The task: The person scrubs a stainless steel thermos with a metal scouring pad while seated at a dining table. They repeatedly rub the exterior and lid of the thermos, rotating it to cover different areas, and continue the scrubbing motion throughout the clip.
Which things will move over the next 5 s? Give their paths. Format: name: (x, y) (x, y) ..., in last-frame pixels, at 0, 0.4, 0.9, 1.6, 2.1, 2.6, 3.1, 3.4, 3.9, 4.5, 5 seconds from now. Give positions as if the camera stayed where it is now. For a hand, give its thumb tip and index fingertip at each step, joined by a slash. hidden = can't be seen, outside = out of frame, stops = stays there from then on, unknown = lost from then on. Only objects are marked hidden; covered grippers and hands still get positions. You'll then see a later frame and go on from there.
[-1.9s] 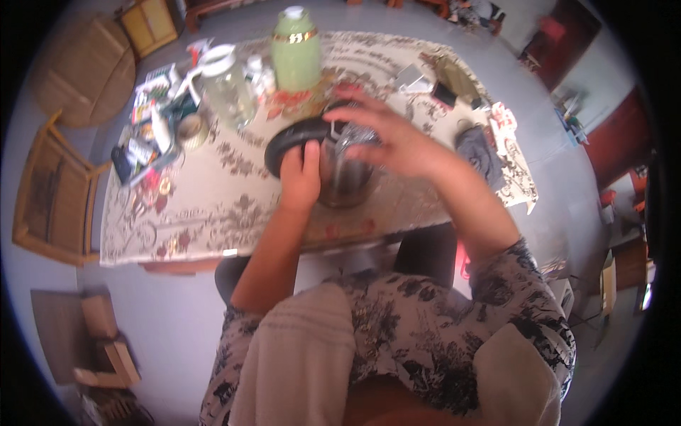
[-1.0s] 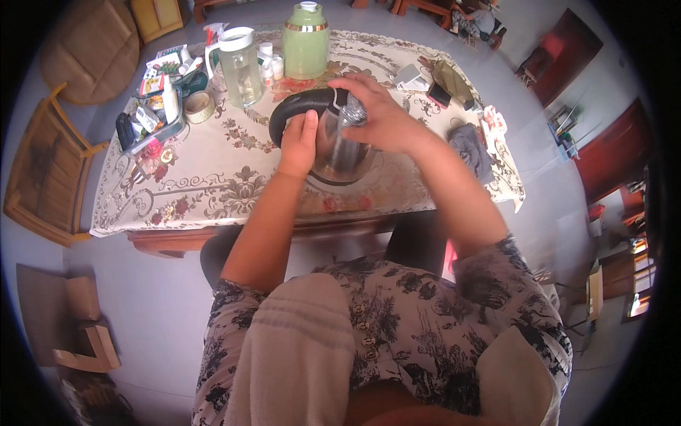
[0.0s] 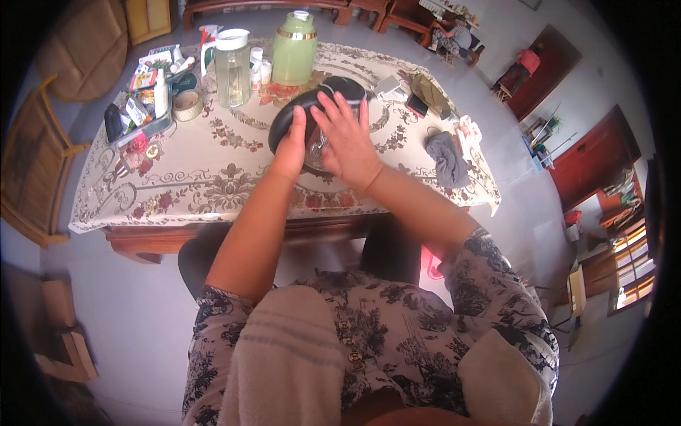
stainless steel kettle with black handle: (319, 128) (327, 131) (336, 123) (343, 128) (340, 128) (332, 123) (336, 123) (344, 123) (345, 124) (344, 127) (343, 133)
silver mesh scouring pad: (325, 143) (334, 134) (346, 124) (390, 127) (365, 128) (338, 129) (363, 107) (351, 149) (346, 144) (326, 160) (369, 137)
left hand: (293, 103)/(313, 107) (312, 109)/(322, 116) (310, 110)/(314, 120) (305, 107)/(313, 105) (309, 110)/(316, 104) (307, 115)/(318, 113) (323, 122)/(323, 122) (328, 119)/(333, 123) (324, 113)/(329, 113) (316, 108)/(316, 105) (305, 106)/(313, 106)
right hand: (325, 141)/(316, 103) (333, 113)/(325, 85) (331, 125)/(373, 86) (386, 124)/(395, 119) (362, 126)/(368, 117) (345, 128)/(346, 115) (379, 106)/(371, 92) (361, 142)/(361, 134) (362, 140)/(359, 137) (343, 162)/(327, 157) (373, 132)/(369, 126)

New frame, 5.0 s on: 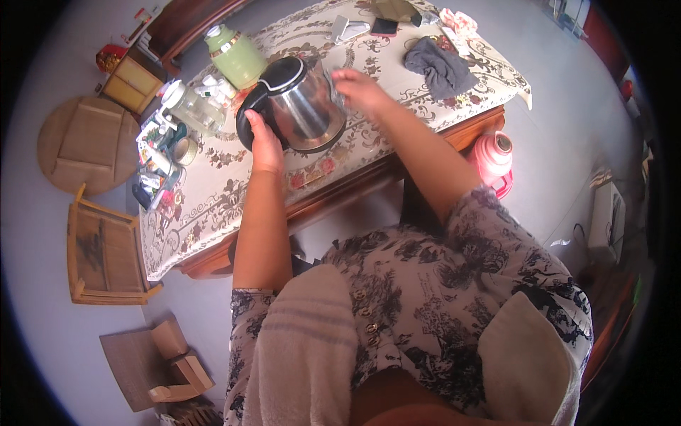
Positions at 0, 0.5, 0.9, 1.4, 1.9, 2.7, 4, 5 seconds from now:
stainless steel kettle with black handle: (301, 104) (294, 109) (292, 110) (294, 107) (293, 105) (275, 111) (288, 112) (291, 110)
silver mesh scouring pad: (335, 91) (325, 89) (322, 82) (334, 101) (297, 132) (275, 73) (308, 80) (338, 114)
left hand: (243, 111)/(266, 97) (236, 111)/(259, 101) (271, 114)/(263, 107) (283, 114)/(264, 103) (246, 111)/(267, 100) (231, 118)/(262, 103) (240, 120)/(264, 106) (241, 121)/(262, 106)
right hand: (334, 85)/(330, 80) (325, 96)/(324, 87) (326, 95)/(322, 87) (336, 101)/(335, 95) (310, 142)/(299, 135) (272, 122)/(266, 111) (314, 110)/(298, 96) (341, 124)/(337, 99)

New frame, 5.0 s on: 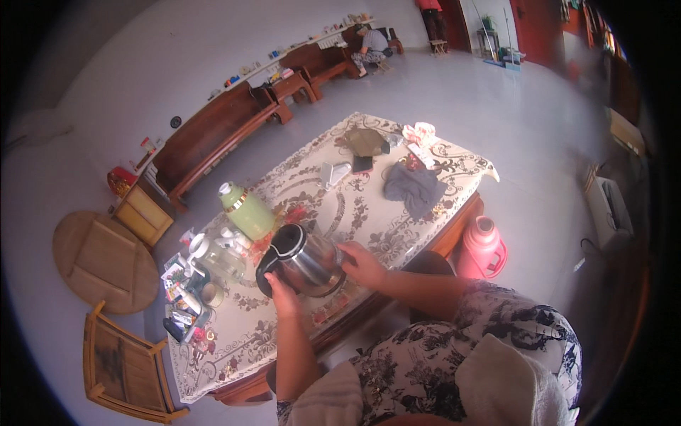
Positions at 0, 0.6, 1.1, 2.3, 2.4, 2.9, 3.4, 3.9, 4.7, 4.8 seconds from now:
stainless steel kettle with black handle: (303, 260) hidden hidden hidden (305, 262) (305, 259) (304, 261) (297, 265) (295, 278) (296, 277)
silver mesh scouring pad: (342, 257) (339, 258) (341, 259) (341, 258) (341, 258) (339, 277) (327, 290) (341, 271) (316, 279) (311, 282)
right hand: (346, 264)/(339, 244) (349, 265)/(338, 245) (347, 267)/(339, 246) (349, 265)/(338, 244) (347, 265)/(336, 244) (340, 285)/(331, 239) (324, 297)/(342, 247) (342, 275)/(333, 256) (310, 287)/(310, 247) (303, 281)/(312, 245)

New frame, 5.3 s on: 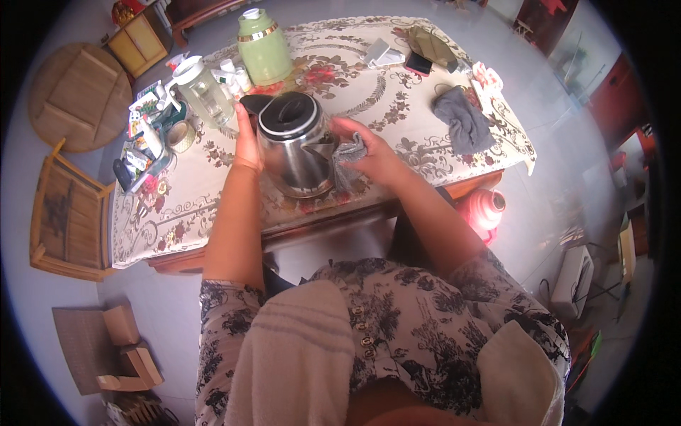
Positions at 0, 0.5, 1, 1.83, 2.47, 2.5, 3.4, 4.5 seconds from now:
stainless steel kettle with black handle: (297, 144) (294, 140) (282, 135) stops
silver mesh scouring pad: (348, 158) (340, 161) (323, 147) (316, 149) (316, 151) (316, 151) (309, 139) (321, 154)
left hand: (233, 103)/(269, 97) (236, 109)/(256, 105) (234, 107)/(253, 101) (233, 103)/(254, 100) (233, 106)/(253, 101) stops
right hand: (338, 164)/(333, 120) (332, 165)/(333, 125) (317, 162)/(323, 117) (312, 168)/(320, 110) (311, 168)/(321, 113) (311, 168)/(322, 113) (302, 130)/(312, 109) (313, 169)/(323, 114)

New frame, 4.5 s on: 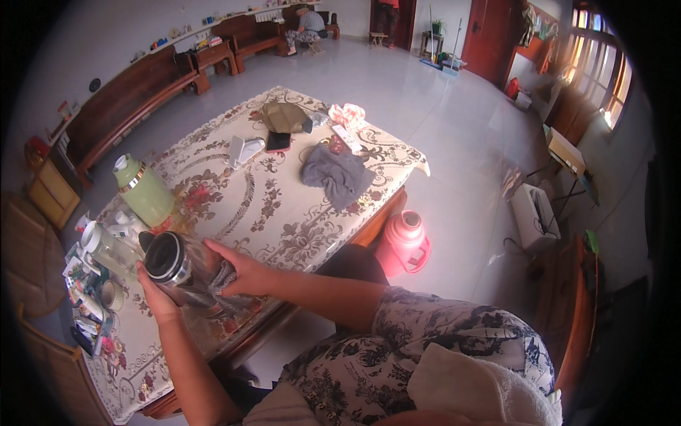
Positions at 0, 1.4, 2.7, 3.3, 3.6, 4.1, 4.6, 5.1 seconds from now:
silver mesh scouring pad: (222, 277) (230, 277) (220, 284) (218, 238) (200, 201) (183, 245) (175, 248) (171, 250)
left hand: (134, 264)/(150, 251) (137, 256)/(157, 241) (140, 256)/(157, 239) (140, 257)/(159, 243) (140, 270)/(137, 259) (212, 264)/(147, 266) (206, 266)/(147, 261) (208, 266)/(148, 259)
right hand: (221, 293)/(208, 241) (227, 286)/(205, 235) (219, 278)/(211, 239) (222, 232)/(220, 218) (197, 205)/(201, 191) (194, 256)/(162, 236) (198, 263)/(153, 238) (194, 264)/(155, 243)

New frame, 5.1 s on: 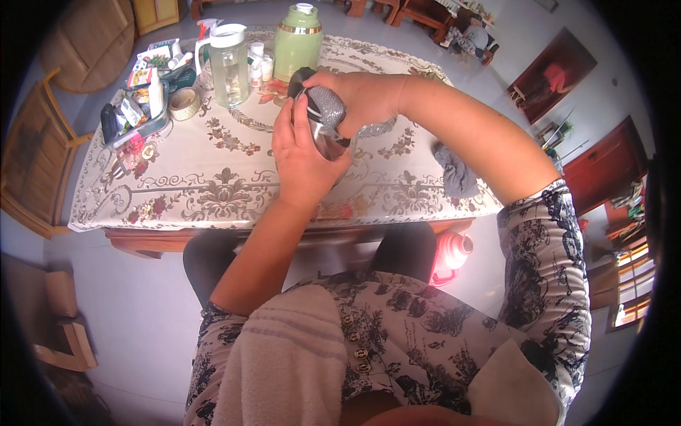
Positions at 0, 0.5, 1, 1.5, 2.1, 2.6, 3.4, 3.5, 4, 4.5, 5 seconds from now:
stainless steel kettle with black handle: (322, 134) (322, 132) (319, 129) (323, 138) (323, 142) (316, 145) (307, 151) (308, 152) (311, 150) (309, 151) (300, 147)
silver mesh scouring pad: (329, 108) (336, 108) (340, 118) (318, 114) (343, 120) (347, 118) (329, 126) (330, 127) (329, 124) (333, 132) (338, 115)
left hand: (345, 149)/(304, 96) (342, 145)/(304, 96) (341, 146)/(300, 98) (322, 137)/(291, 72) (323, 142)/(351, 72) (322, 123)/(354, 86) (304, 130)/(332, 91) (305, 131)/(336, 90) (304, 131)/(332, 95) (316, 134)/(333, 89) (324, 131)/(329, 95)
right hand: (346, 136)/(312, 90) (343, 132)/(313, 84) (334, 136)/(315, 93) (315, 141)/(298, 93) (350, 85)/(332, 77) (332, 87)/(311, 87) (331, 93)/(307, 97) (331, 94)/(308, 95) (336, 96)/(313, 97) (337, 96)/(316, 97) (321, 98)/(306, 94)

